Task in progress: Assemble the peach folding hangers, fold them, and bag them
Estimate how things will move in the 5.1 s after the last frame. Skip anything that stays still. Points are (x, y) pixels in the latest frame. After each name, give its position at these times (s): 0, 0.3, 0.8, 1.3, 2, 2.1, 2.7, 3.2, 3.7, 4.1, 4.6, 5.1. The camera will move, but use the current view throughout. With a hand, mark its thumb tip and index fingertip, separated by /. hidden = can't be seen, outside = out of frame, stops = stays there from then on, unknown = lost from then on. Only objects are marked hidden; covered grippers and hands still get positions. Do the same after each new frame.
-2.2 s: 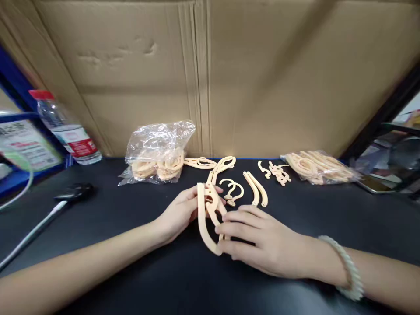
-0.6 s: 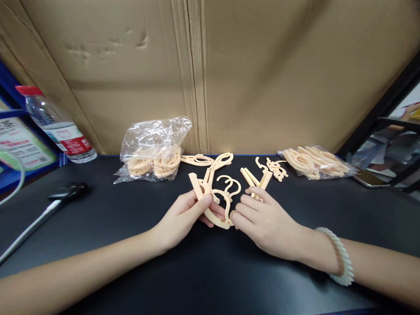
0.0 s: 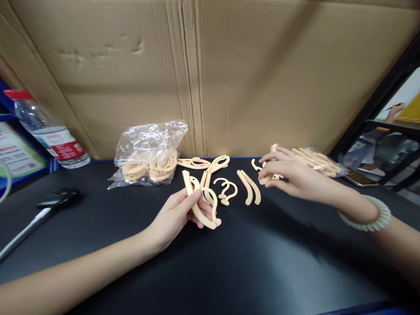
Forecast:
peach folding hanger body: (197, 208) (196, 208) (197, 209) (207, 213) (193, 214) (191, 210) (203, 226) (201, 239) (188, 233) (187, 228) (205, 218) (209, 216)
peach curved hanger arm: (270, 166) (259, 188) (254, 186) (250, 174) stops
peach hanger end piece with clip: (201, 194) (201, 193) (201, 194) (214, 201) (218, 214) (246, 207) (254, 239) (244, 235) (269, 166) (260, 166) stops
peach hanger hook: (211, 198) (212, 197) (212, 198) (221, 204) (212, 263) (205, 251) hidden hidden hidden (208, 227) (227, 203) (243, 202)
left hand: (205, 189)/(205, 206) (207, 190)/(203, 205) (208, 190)/(205, 206) (223, 211)/(220, 197) (211, 198)/(213, 191) (206, 198)/(210, 188) (217, 222)/(221, 216) (215, 229)/(212, 235) (209, 197)/(211, 211) (207, 190)/(201, 199) (207, 191)/(194, 197) (207, 205)/(206, 195)
right hand: (263, 179)/(263, 183) (266, 195)/(262, 199) (246, 199)/(243, 199) (232, 229)/(220, 221) (239, 208)/(226, 189) (242, 195)/(234, 185) (229, 222)/(234, 237) (231, 236)/(241, 253) (271, 161)/(261, 164) (264, 182)/(251, 184) (233, 239)/(215, 224) (231, 235)/(232, 226)

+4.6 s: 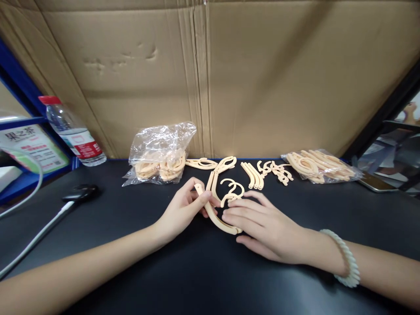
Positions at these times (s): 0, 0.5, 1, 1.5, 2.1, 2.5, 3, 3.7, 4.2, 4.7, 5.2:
peach folding hanger body: (214, 216) (217, 215) (208, 222) (211, 220) (204, 192) (208, 189) (213, 185) (215, 180) stops
peach hanger hook: (235, 203) (250, 202) (251, 205) (248, 207) (247, 193) (239, 188) (235, 191) (238, 185) stops
left hand: (215, 190)/(203, 195) (215, 204)/(215, 194) (234, 232)/(226, 234) (232, 232)/(227, 241) (203, 202)/(213, 205) (213, 214)/(224, 199) (221, 229)/(232, 204) (221, 223)/(230, 197) (221, 223)/(230, 198) (220, 222)/(231, 196) (216, 218)/(232, 204)
right hand: (240, 238)/(223, 222) (238, 234)/(239, 226) (236, 240)/(244, 232) (234, 247)/(242, 240) (243, 206)/(238, 203) (241, 197)/(236, 194) (236, 204)/(228, 198) (255, 182)/(247, 175) (260, 191)/(255, 188) (262, 184)/(254, 176) (245, 166)/(226, 157)

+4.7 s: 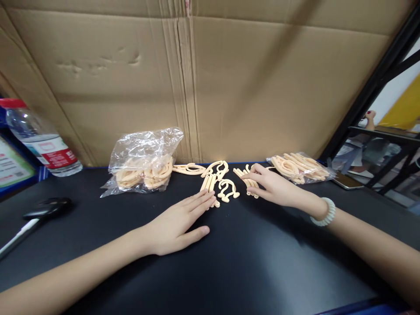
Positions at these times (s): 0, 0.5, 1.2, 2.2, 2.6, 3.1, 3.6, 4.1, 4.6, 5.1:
peach folding hanger body: (203, 187) (203, 187) (197, 194) stops
peach folding hanger body: (217, 169) (217, 168) (215, 173) (219, 156) (250, 164) (237, 194) (209, 207) (205, 204) (216, 228) (208, 258)
peach hanger end piece with clip: hidden hidden hidden hidden hidden hidden (246, 199) (245, 176) (255, 188) (259, 212)
left hand: (207, 230)/(219, 202) (203, 226)/(219, 211) (203, 228)/(216, 215) (205, 236)/(223, 213) (210, 218)/(212, 203) (218, 218)/(221, 195) (215, 211)/(215, 209) (209, 206)/(214, 206) (226, 235)/(230, 228) (226, 228)/(229, 226)
right hand: (248, 188)/(240, 180) (233, 171)/(214, 163) (227, 173)/(212, 169) (229, 161)/(214, 152) (246, 174)/(243, 156) (234, 205)/(230, 183) (233, 209)/(238, 208) (249, 186)/(254, 190) (239, 210)/(244, 204) (235, 222)/(231, 221)

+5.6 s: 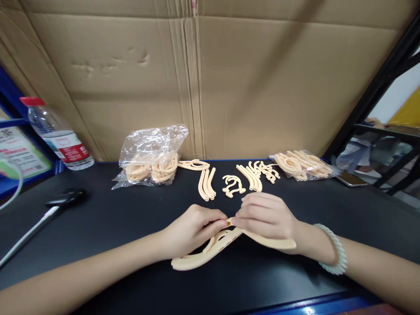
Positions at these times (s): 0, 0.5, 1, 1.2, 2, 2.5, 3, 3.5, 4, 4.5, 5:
peach folding hanger body: (210, 249) (209, 253) (199, 229) (198, 227) (203, 218) (210, 212) (208, 206) (208, 207) (209, 209) stops
peach hanger end piece with clip: (264, 239) (271, 263) (296, 175) (274, 158) (272, 176) stops
peach curved hanger arm: hidden hidden hidden hidden (217, 216) (226, 202) (241, 212) (253, 209) (254, 202) (253, 190) (258, 165)
peach hanger end piece with clip: hidden hidden hidden hidden (210, 205) (216, 197) (214, 196) (212, 195) (213, 198) (214, 206) (214, 207)
left hand: (228, 224)/(225, 235) (229, 227)/(223, 243) (222, 205)/(224, 221) (224, 208)/(224, 218) (217, 194)/(219, 192) (222, 206)/(222, 200) (221, 204)/(217, 194) (218, 200)/(214, 194) (219, 199)/(215, 197) stops
right hand: (242, 225)/(234, 227) (247, 240)/(241, 240) (275, 166)/(264, 169) (277, 167)/(270, 167) (233, 254)/(215, 243) (233, 239)/(224, 230) (232, 227)/(237, 227) (233, 222)/(240, 224) (239, 216)/(242, 227) (250, 209)/(240, 212) (257, 174)/(250, 175)

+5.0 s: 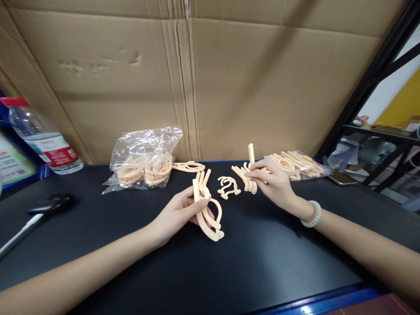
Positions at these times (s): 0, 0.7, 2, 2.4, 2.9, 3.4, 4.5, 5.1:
peach folding hanger body: (201, 214) (203, 214) (207, 221) (205, 227) (193, 216) (199, 227) (185, 235) (186, 226)
peach curved hanger arm: (253, 166) (249, 177) (254, 179) stops
peach hanger end piece with clip: (209, 210) (210, 209) (213, 212) (232, 212) (241, 206) (250, 231) (233, 228) (249, 191)
peach hanger hook: (217, 209) (218, 208) (229, 220) (237, 244) (200, 255) (198, 248) (189, 250) (193, 223)
left hand: (213, 199)/(209, 200) (214, 199)/(211, 199) (218, 208)/(218, 196) (214, 210)/(214, 190) (206, 207)/(214, 196) (213, 222)/(219, 216) (210, 208)/(208, 220) (205, 192)/(202, 203)
right hand: (252, 176)/(245, 176) (247, 185)/(239, 182) (235, 207)/(222, 208) (239, 193)/(228, 196) (234, 196)/(231, 196) (230, 218)/(229, 233) (226, 232)/(235, 244) (250, 180)/(250, 186)

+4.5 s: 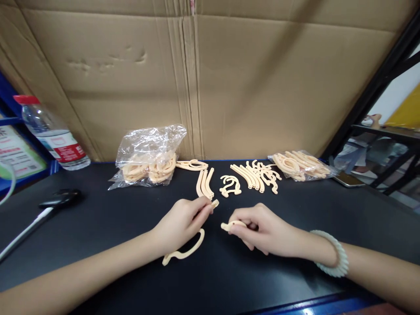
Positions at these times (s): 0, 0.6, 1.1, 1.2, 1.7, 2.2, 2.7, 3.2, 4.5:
peach folding hanger body: (189, 232) (190, 224) (191, 224) (191, 225) (204, 219) (209, 217) (205, 224) (201, 228) (200, 232)
peach hanger end piece with clip: (238, 227) (254, 190) (268, 174) (267, 175) (267, 175) (267, 175) (267, 175) (267, 175) hidden
peach hanger hook: (192, 247) (196, 220) (202, 225) (207, 227) (218, 209) (240, 206) (243, 207) (242, 210) (262, 200)
left hand: (213, 207)/(211, 219) (209, 190)/(206, 201) (211, 192)/(205, 201) (211, 191)/(205, 199) (210, 195)/(199, 196) (205, 192)/(198, 185) (223, 234)/(218, 233) (222, 237)/(213, 243) (221, 244)/(211, 253)
right hand: (230, 231)/(238, 243) (255, 180)/(254, 185) (282, 174)/(266, 172) (275, 177)/(261, 177) (237, 236)/(219, 235) (234, 235)/(234, 231) (233, 236)/(231, 229) (230, 240)/(233, 233) (256, 211)/(254, 211)

